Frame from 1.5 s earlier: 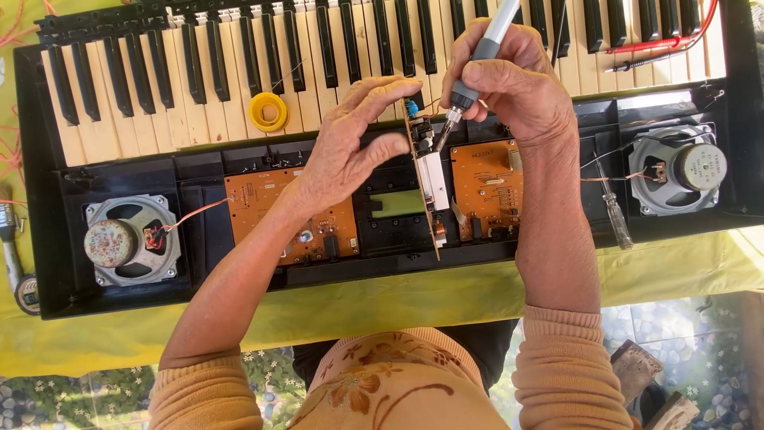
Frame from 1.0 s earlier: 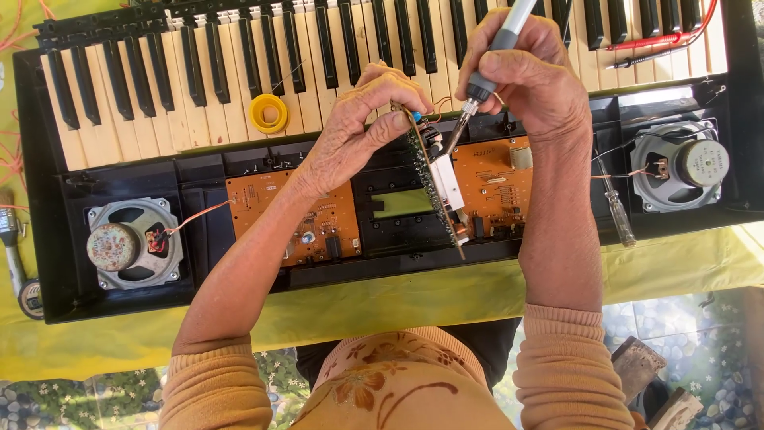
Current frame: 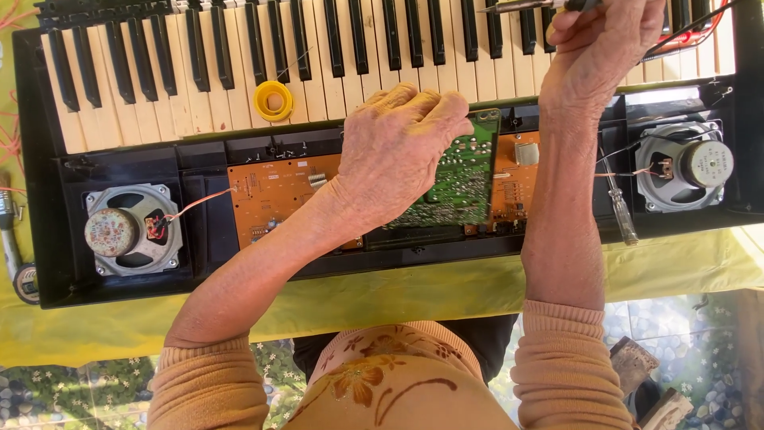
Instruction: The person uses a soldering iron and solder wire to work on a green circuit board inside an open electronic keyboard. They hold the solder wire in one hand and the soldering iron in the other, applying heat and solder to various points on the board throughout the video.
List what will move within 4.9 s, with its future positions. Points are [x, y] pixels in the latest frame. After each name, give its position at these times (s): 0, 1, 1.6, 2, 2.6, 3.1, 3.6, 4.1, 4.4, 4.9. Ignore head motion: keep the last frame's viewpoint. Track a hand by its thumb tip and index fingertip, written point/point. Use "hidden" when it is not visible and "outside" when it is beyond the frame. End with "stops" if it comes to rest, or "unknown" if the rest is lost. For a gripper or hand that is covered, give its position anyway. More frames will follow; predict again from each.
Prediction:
green circuit board: [444, 173] [416, 182] [408, 179] [406, 181] [403, 183] [405, 182] [408, 180] [414, 181] [408, 182] [406, 179]
grey and white soldering iron: [573, 2] [561, 3] [562, 2] [558, 2] [566, 1] outside outside [556, 4] [539, 13] [467, 28]
left hand: [472, 124]/[444, 126] [450, 122]/[424, 139] [444, 121]/[415, 129] [415, 122]/[396, 145] [380, 122]/[381, 141] [362, 191]/[351, 155] [358, 184]/[361, 184] [369, 187]/[361, 188] [363, 186]/[349, 189] [356, 183]/[344, 187]
right hand: outside outside outside outside outside/[593, 13] outside/[585, 3] outside outside/[582, 6] outside/[577, 1] outside/[551, 17]

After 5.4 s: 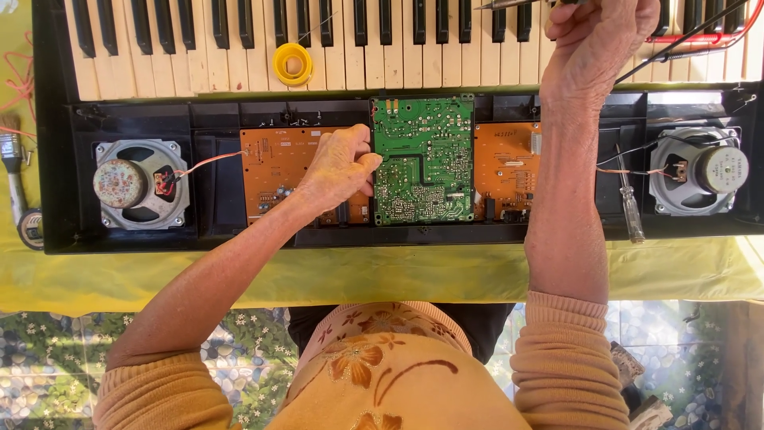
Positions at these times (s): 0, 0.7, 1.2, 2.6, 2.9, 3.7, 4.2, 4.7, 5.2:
grey and white soldering iron: [525, 1] outside outside [497, 82] [500, 80] [488, 87] [486, 87] [500, 89] [498, 90]
yellow solder wire spool: [291, 64] [291, 64] [290, 65] [331, 94] [335, 96] [331, 94] [331, 95] [338, 101] [343, 106]
left hand: [370, 160]/[355, 159] [309, 92]/[274, 50] [308, 74]/[286, 41] [344, 113]/[341, 79] [343, 117]/[345, 85] [340, 113]/[345, 80] [336, 116]/[345, 82] [344, 120]/[354, 91] [344, 123]/[354, 96]
right hand: outside outside outside [435, 84]/[449, 76] [440, 79]/[452, 70] [431, 88]/[442, 75] [429, 92]/[439, 78] [441, 88]/[455, 78] [438, 90]/[452, 80]

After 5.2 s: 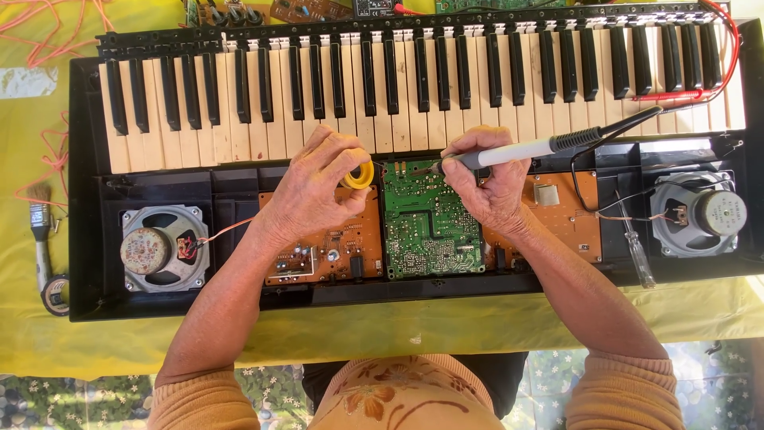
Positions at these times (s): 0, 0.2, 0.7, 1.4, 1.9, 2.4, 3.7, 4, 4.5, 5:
yellow solder wire spool: [357, 172] [357, 172] [359, 174] [360, 176] [361, 177] [369, 179] [371, 174] stops
left hand: [357, 185]/[368, 163] [357, 183]/[369, 163] [360, 186]/[369, 166] [362, 187]/[371, 166] [365, 188]/[374, 167] [375, 188]/[383, 169] stops
right hand: [445, 155]/[458, 146] [444, 156]/[456, 147] [445, 158]/[458, 148] [452, 155]/[465, 145] [451, 156]/[463, 148] [459, 149]/[472, 142] stops

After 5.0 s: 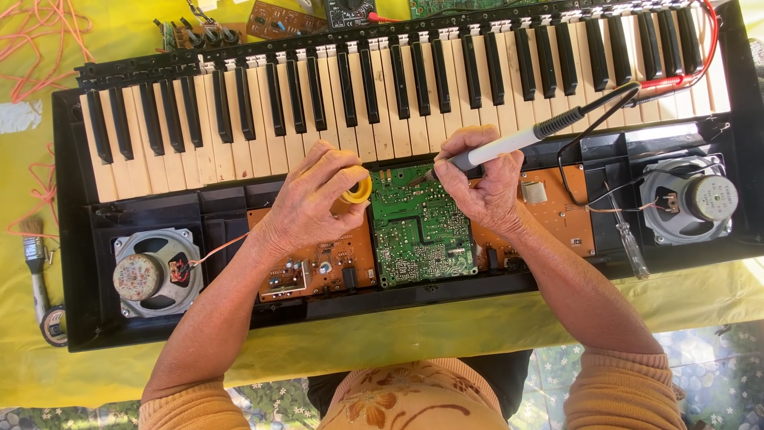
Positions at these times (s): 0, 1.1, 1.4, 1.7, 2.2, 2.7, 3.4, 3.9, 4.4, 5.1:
grey and white soldering iron: [489, 150] [488, 151] [492, 150] [499, 144] [497, 144] [496, 144] [496, 143] [502, 140] stops
left hand: [359, 195]/[366, 180] [359, 193]/[367, 178] [360, 191]/[368, 176] [365, 192]/[371, 177] [369, 191]/[375, 175] [370, 192]/[376, 175] [368, 192]/[374, 177] [374, 191]/[380, 175] stops
right hand: [437, 156]/[449, 150] [439, 157]/[449, 149] [442, 155]/[451, 149] [449, 148]/[461, 142] [446, 151]/[458, 142] [448, 150]/[460, 143] [449, 151]/[461, 141] [455, 147]/[463, 138] stops

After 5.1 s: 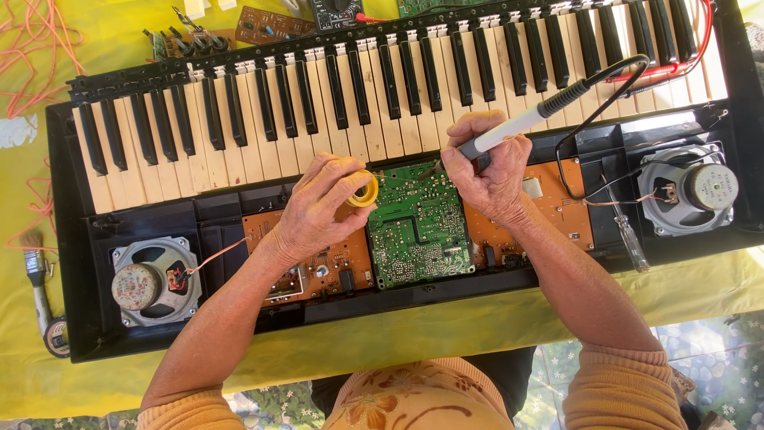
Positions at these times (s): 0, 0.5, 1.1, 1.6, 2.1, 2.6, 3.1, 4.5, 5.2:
grey and white soldering iron: [494, 135] [493, 136] [490, 138] [488, 141] [487, 138] [487, 152] [491, 153] [490, 152] [504, 142]
right hand: [447, 144]/[456, 133] [447, 144]/[455, 135] [444, 149]/[452, 138] [442, 151]/[450, 141] [441, 151]/[447, 140] [441, 159]/[449, 149] [444, 158]/[451, 151] [441, 157]/[450, 151] [458, 149]/[468, 142]

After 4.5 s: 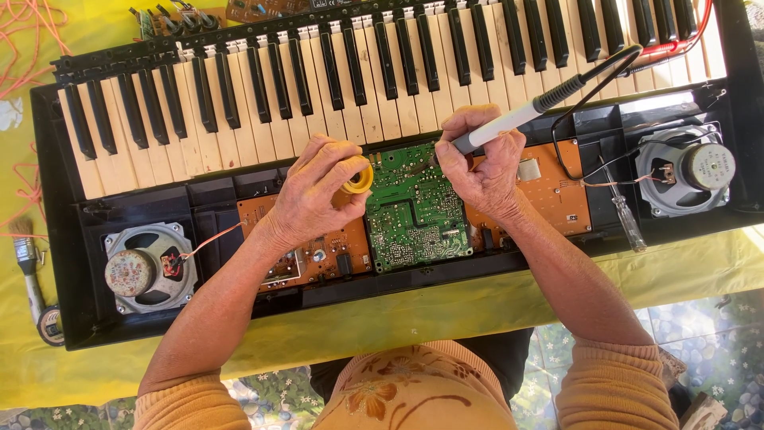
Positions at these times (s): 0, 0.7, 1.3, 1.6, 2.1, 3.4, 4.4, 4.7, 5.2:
grey and white soldering iron: [488, 130] [502, 120] [503, 123] [503, 123] [503, 123] [502, 121] [620, 152] [631, 155] [522, 117]
yellow solder wire spool: [356, 176] [365, 175] [371, 177] [371, 177] [370, 179] [370, 177] [465, 164] [471, 163] [368, 160]
left hand: [362, 182]/[368, 166] [374, 183]/[375, 164] [382, 186]/[383, 166] [380, 187]/[381, 165] [380, 188]/[382, 166] [380, 187]/[381, 164] [474, 175]/[479, 151] [476, 174]/[482, 153] [381, 171]/[383, 147]
right hand: [438, 136]/[448, 130] [456, 128]/[465, 121] [459, 131]/[467, 124] [459, 131]/[468, 123] [458, 129]/[465, 122] [456, 129]/[465, 123] [572, 151]/[584, 134] [584, 150]/[594, 135] [469, 119]/[481, 112]

